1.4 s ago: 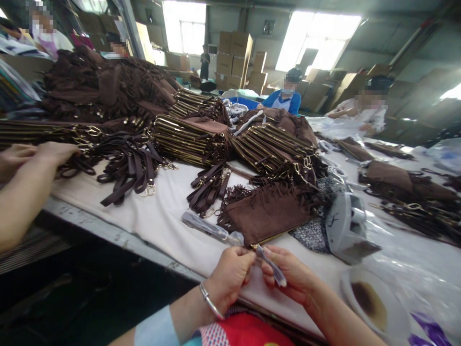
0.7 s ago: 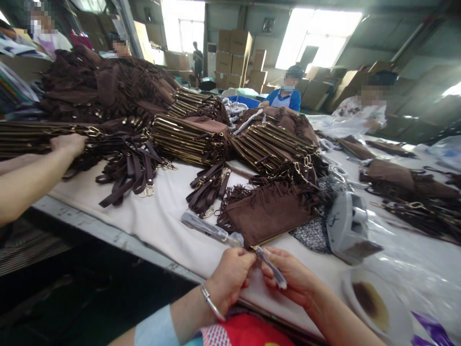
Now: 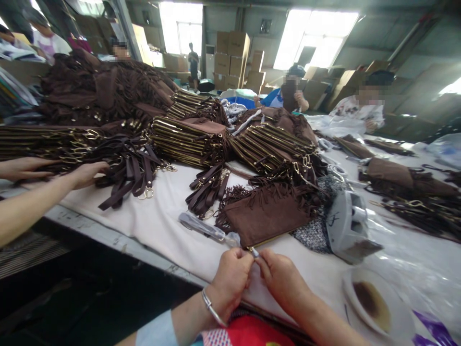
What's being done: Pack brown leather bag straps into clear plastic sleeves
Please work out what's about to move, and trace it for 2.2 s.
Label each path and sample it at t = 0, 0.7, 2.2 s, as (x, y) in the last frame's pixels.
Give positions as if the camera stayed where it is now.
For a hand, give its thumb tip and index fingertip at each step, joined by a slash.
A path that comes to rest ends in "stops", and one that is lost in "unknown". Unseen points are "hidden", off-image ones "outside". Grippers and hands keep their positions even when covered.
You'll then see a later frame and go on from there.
brown fringed pouch: (264, 215) (267, 218) (275, 229)
left hand: (255, 256)/(252, 261) (256, 262)/(261, 267) unknown
right hand: (258, 258)/(259, 268) (259, 263)/(257, 268) (276, 233)/(265, 225)

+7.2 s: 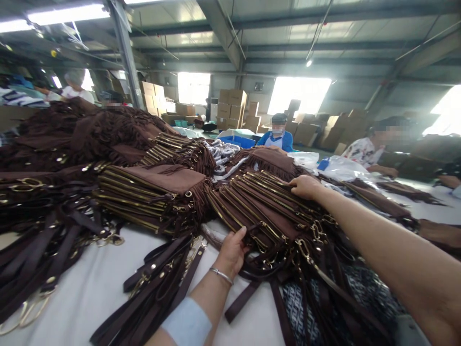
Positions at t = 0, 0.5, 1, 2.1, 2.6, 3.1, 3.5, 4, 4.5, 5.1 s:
stack of brown zippered pouches: (263, 208) (260, 206) (258, 206) (267, 189) (265, 196) (272, 164) hidden outside (252, 312) (268, 289)
left hand: (247, 228)/(247, 228) (246, 228)/(246, 229) (245, 229)/(245, 229) (285, 208)/(283, 201) (258, 197)/(272, 201) (265, 173)/(281, 178) unknown
right hand: (291, 191)/(287, 189) (288, 195)/(285, 187) (273, 212)/(269, 186) (294, 200)/(299, 190) (290, 200)/(293, 190) (305, 176)/(315, 156) unknown

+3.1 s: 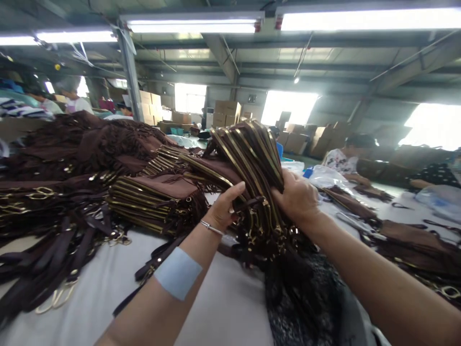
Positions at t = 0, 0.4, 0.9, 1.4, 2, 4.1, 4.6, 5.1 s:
stack of brown zippered pouches: (249, 178) hidden (206, 334) (238, 290) (253, 270) hidden (242, 270) (242, 270)
stack of brown zippered pouches: hidden hidden (263, 211) (263, 211) (263, 211) hidden (259, 209) (254, 217)

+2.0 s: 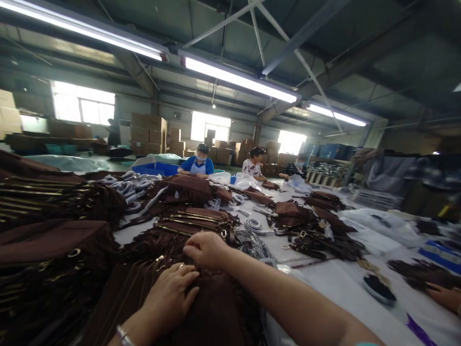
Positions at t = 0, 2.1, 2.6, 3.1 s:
stack of brown zippered pouches: (198, 226) hidden (192, 228) (190, 239)

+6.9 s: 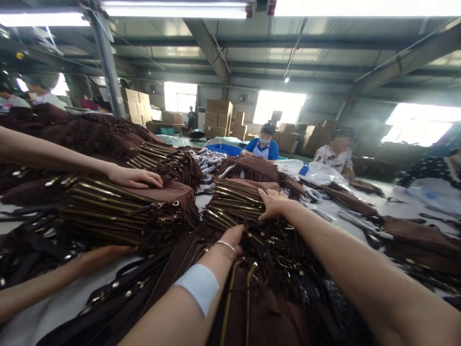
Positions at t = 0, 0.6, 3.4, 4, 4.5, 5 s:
stack of brown zippered pouches: (241, 298) (241, 298) outside outside hidden outside
stack of brown zippered pouches: (243, 207) (241, 208) (255, 213) stops
left hand: (252, 226)/(254, 226) (251, 227)/(253, 227) (246, 229)/(239, 225) (294, 318)/(292, 295) unknown
right hand: (258, 222)/(258, 190) (259, 225)/(258, 190) outside unknown

